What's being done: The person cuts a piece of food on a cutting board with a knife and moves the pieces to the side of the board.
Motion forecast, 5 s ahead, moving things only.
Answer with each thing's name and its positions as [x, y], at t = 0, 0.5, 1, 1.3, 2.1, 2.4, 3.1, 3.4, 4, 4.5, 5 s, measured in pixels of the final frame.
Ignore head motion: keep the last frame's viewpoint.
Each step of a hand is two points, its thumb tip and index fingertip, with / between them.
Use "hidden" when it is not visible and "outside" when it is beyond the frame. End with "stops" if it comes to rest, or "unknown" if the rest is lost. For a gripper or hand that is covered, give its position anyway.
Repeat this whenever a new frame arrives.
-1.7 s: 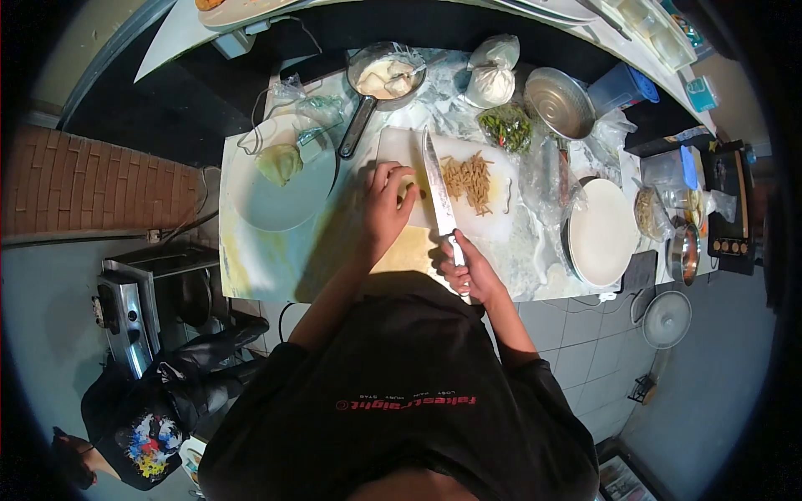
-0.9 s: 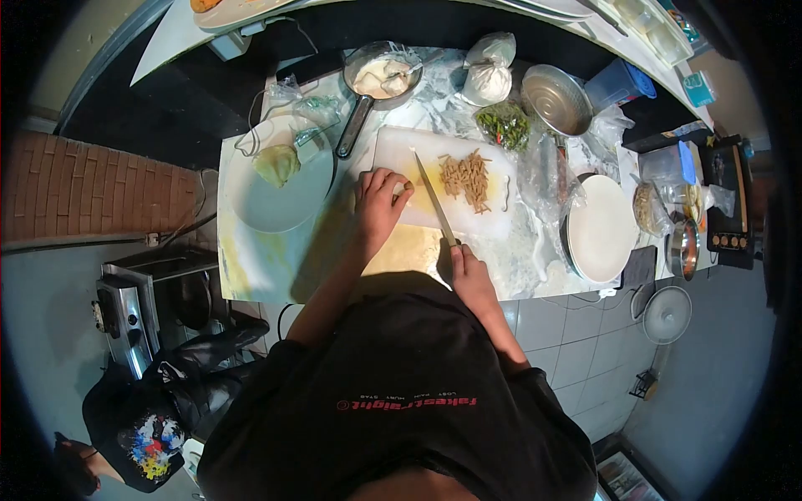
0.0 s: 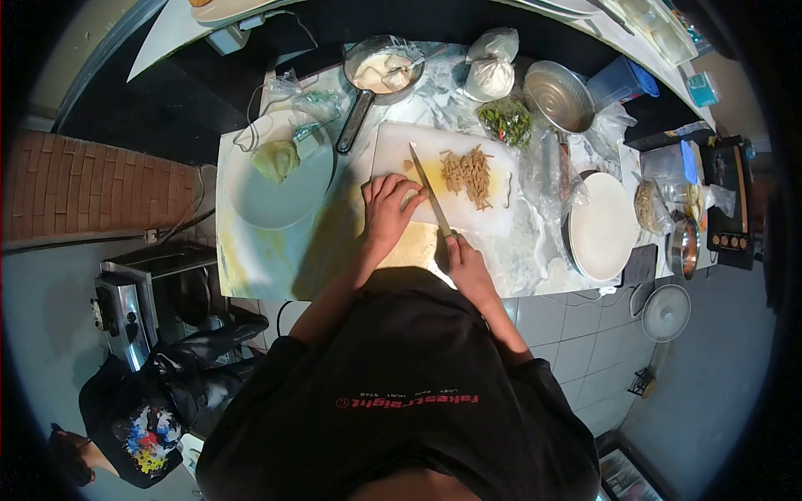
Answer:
small brown food chunk: [421, 192] [422, 191] [422, 189] [421, 190] [421, 189] [419, 190] [409, 189] [404, 189] [418, 187] stops
left hand: [422, 198]/[418, 190] [423, 197]/[418, 188] [423, 197]/[417, 191] [422, 196]/[416, 196] [420, 195]/[415, 193] [421, 197]/[414, 188] [421, 190]/[411, 167] [414, 196]/[406, 180] [421, 198]/[419, 188] stops
right hand: [451, 238]/[452, 242] [452, 246]/[456, 244] [449, 246]/[451, 248] [449, 244]/[449, 249] [443, 241]/[456, 240] [445, 232]/[458, 233] [445, 231]/[460, 234] [459, 236]/[465, 238] [454, 222]/[462, 223] [448, 241]/[452, 245] [446, 242]/[452, 244]

